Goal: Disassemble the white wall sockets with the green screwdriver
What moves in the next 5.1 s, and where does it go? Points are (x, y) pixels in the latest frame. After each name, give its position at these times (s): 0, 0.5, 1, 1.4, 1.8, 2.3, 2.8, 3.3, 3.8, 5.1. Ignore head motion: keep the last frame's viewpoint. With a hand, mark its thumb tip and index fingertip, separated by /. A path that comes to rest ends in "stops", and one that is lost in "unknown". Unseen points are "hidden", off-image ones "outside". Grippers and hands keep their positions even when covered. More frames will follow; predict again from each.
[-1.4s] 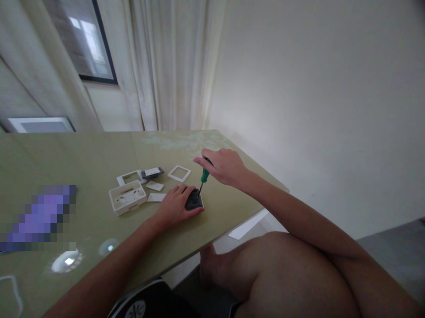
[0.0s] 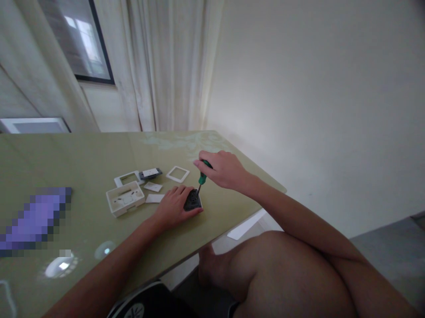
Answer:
green screwdriver: (202, 178) (199, 178) (201, 177) (199, 174) (200, 175) (199, 172) (198, 174) (188, 179) stops
white square socket back box: (196, 206) (193, 211) (190, 211) (189, 211) (188, 212) (187, 212) (188, 211) stops
left hand: (201, 208)/(195, 191) (199, 194)/(203, 194) (202, 192)/(199, 192) (203, 191)/(198, 193) (201, 191)/(199, 192) (201, 192)/(199, 191) (187, 184)/(190, 184) (181, 191)/(183, 195) (181, 190)/(183, 196) (183, 192)/(188, 195)
right hand: (196, 165)/(201, 165) (197, 171)/(189, 163) (192, 167)/(199, 164) (191, 169)/(196, 161) (191, 168)/(194, 160) (193, 169)/(192, 162) (191, 167)/(195, 161) (180, 174)/(184, 167) (180, 173)/(184, 166) (175, 167)/(182, 167)

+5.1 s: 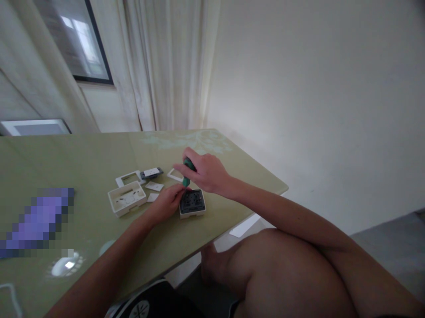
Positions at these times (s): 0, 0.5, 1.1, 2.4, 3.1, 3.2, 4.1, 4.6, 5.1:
green screwdriver: (187, 179) (186, 170) (186, 178) (196, 179) (190, 183) (196, 181) (194, 179) (191, 183) (189, 177)
dark grey socket module: (192, 201) (198, 199) (197, 207) stops
white square socket back box: (193, 211) (199, 208) (198, 216) stops
left hand: (185, 190)/(190, 194) (192, 202)/(195, 197) (195, 222)/(200, 204) (196, 223)/(202, 195) (196, 224)/(201, 199) (196, 224)/(203, 197) (196, 224)/(202, 196) (195, 223)/(200, 199) (192, 198)/(198, 198)
right hand: (176, 166)/(183, 166) (177, 172)/(180, 168) (178, 184)/(178, 175) (183, 169)/(194, 169) (182, 178)/(183, 176) (187, 170)/(193, 170) (183, 170)/(192, 170) (182, 181)/(181, 181) (186, 177)/(176, 168)

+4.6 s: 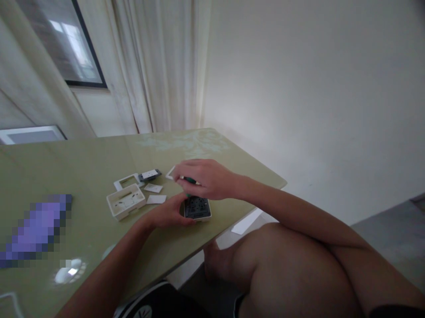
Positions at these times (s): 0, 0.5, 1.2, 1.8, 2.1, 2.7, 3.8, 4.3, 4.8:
green screwdriver: (189, 183) (187, 177) (191, 176) (187, 175) (199, 168) (207, 165) (178, 194) (179, 182) (179, 183)
dark grey socket module: (197, 208) (195, 207) (195, 207) (195, 207) (196, 207) (196, 207) (160, 183) (166, 184) (167, 184)
left hand: (196, 223)/(200, 199) (191, 198)/(197, 198) (195, 195)/(195, 194) (194, 193)/(189, 185) (200, 222)/(197, 196) (201, 220)/(198, 197) (154, 179)/(163, 169) (159, 178)/(165, 172) (160, 179)/(167, 172)
right hand: (180, 181)/(179, 181) (183, 177)/(173, 169) (178, 179)/(175, 162) (174, 180)/(178, 162) (190, 154)/(197, 149) (200, 149)/(206, 144) (170, 199)/(166, 186) (172, 193)/(165, 174) (170, 197)/(168, 178)

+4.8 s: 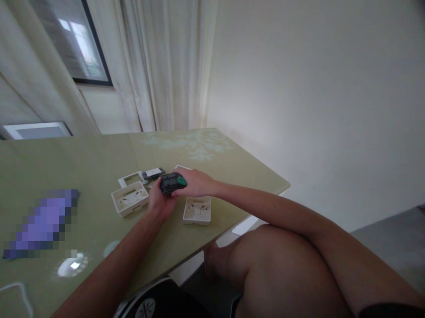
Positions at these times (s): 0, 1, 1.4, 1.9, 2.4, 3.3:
green screwdriver: (182, 182) (182, 180) (191, 179) (211, 168) (215, 168) (209, 172)
dark grey socket module: (171, 183) (165, 178) (171, 176) (198, 159) (203, 157) (197, 167)
white square socket back box: (197, 210) (197, 210) (197, 210) (197, 210) (197, 210) (191, 197)
left hand: (163, 178)/(170, 170) (163, 168)/(166, 163) (168, 175)/(168, 176) (176, 169)/(175, 171) (182, 150)/(183, 159) (191, 209)/(189, 185)
right hand: (173, 195)/(171, 176) (166, 191)/(174, 173) (173, 190)/(180, 172) (194, 169)/(200, 163) (199, 168)/(204, 163) (193, 175)/(203, 174)

